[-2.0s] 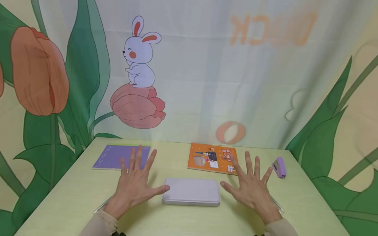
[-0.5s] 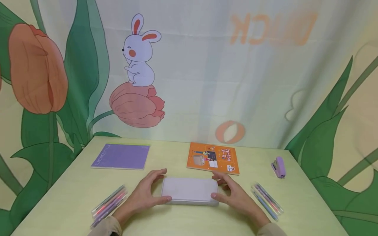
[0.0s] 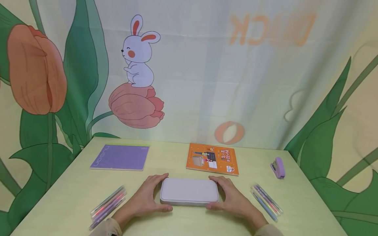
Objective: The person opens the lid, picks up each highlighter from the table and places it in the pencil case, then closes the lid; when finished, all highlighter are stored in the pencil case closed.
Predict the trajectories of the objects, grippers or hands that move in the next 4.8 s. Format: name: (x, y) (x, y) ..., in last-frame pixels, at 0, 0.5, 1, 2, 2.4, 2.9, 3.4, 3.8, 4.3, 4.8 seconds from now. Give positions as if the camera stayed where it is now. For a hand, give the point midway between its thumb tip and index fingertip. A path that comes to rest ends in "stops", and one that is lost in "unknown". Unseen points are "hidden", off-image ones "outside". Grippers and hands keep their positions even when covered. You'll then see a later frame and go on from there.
right hand: (206, 185) (205, 187) (205, 191) (206, 187) (207, 180) (214, 174) (214, 169) (212, 171) (212, 177) (211, 187)

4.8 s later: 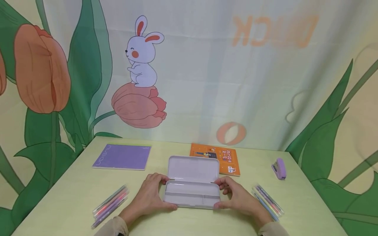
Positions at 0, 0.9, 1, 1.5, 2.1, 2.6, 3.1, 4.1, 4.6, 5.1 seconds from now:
green highlighter: (109, 199) hidden hidden hidden (110, 196) (108, 192) (107, 187) (143, 176) (174, 174) (188, 177)
left hand: (175, 188) (147, 170) (143, 170) (129, 178) (122, 187) (120, 185) (121, 181) (155, 172) (180, 170) (194, 173)

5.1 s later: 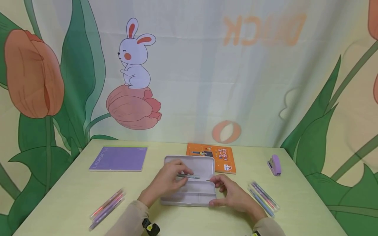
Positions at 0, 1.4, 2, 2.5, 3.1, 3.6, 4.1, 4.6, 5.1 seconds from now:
green highlighter: (184, 176) (186, 185) stops
orange highlighter: (107, 203) (107, 203) (107, 203) (107, 203) (107, 203) (107, 203) (108, 201) (107, 196) (107, 191)
left hand: (190, 172) (179, 165) (156, 161) (140, 164) (126, 176) (125, 186) (121, 191) (118, 190) (119, 184)

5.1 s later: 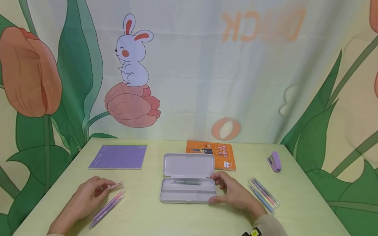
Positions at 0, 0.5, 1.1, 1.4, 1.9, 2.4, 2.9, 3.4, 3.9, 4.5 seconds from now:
orange highlighter: (107, 189) (115, 183) (140, 172) (153, 170) (170, 170) (185, 172) (186, 188) stops
left hand: (119, 182) (127, 177) (149, 168) (161, 166) (177, 167) (191, 168) (192, 171) (187, 166) (181, 164) (157, 166)

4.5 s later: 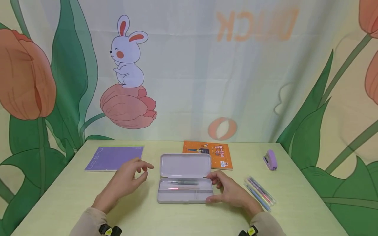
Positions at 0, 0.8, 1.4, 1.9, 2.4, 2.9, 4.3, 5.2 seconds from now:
pink highlighter: (105, 207) (105, 207) (105, 207) (107, 203) (105, 198) (107, 193) (175, 171) (181, 185)
left hand: (153, 167) (127, 180) (124, 190) (123, 190) (117, 190) (122, 184) (183, 167) (185, 165)

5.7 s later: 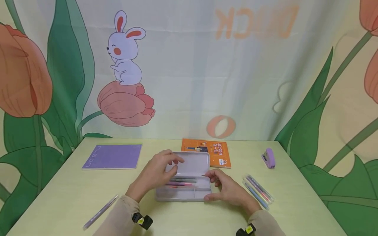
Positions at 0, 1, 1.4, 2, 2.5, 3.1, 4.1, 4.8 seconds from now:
purple highlighter: (101, 212) (101, 212) (101, 212) (103, 209) (105, 210) (104, 205) (154, 176) (181, 177)
left hand: (180, 162) (149, 168) (130, 178) (122, 195) (118, 200) (117, 197) (161, 171) (188, 168)

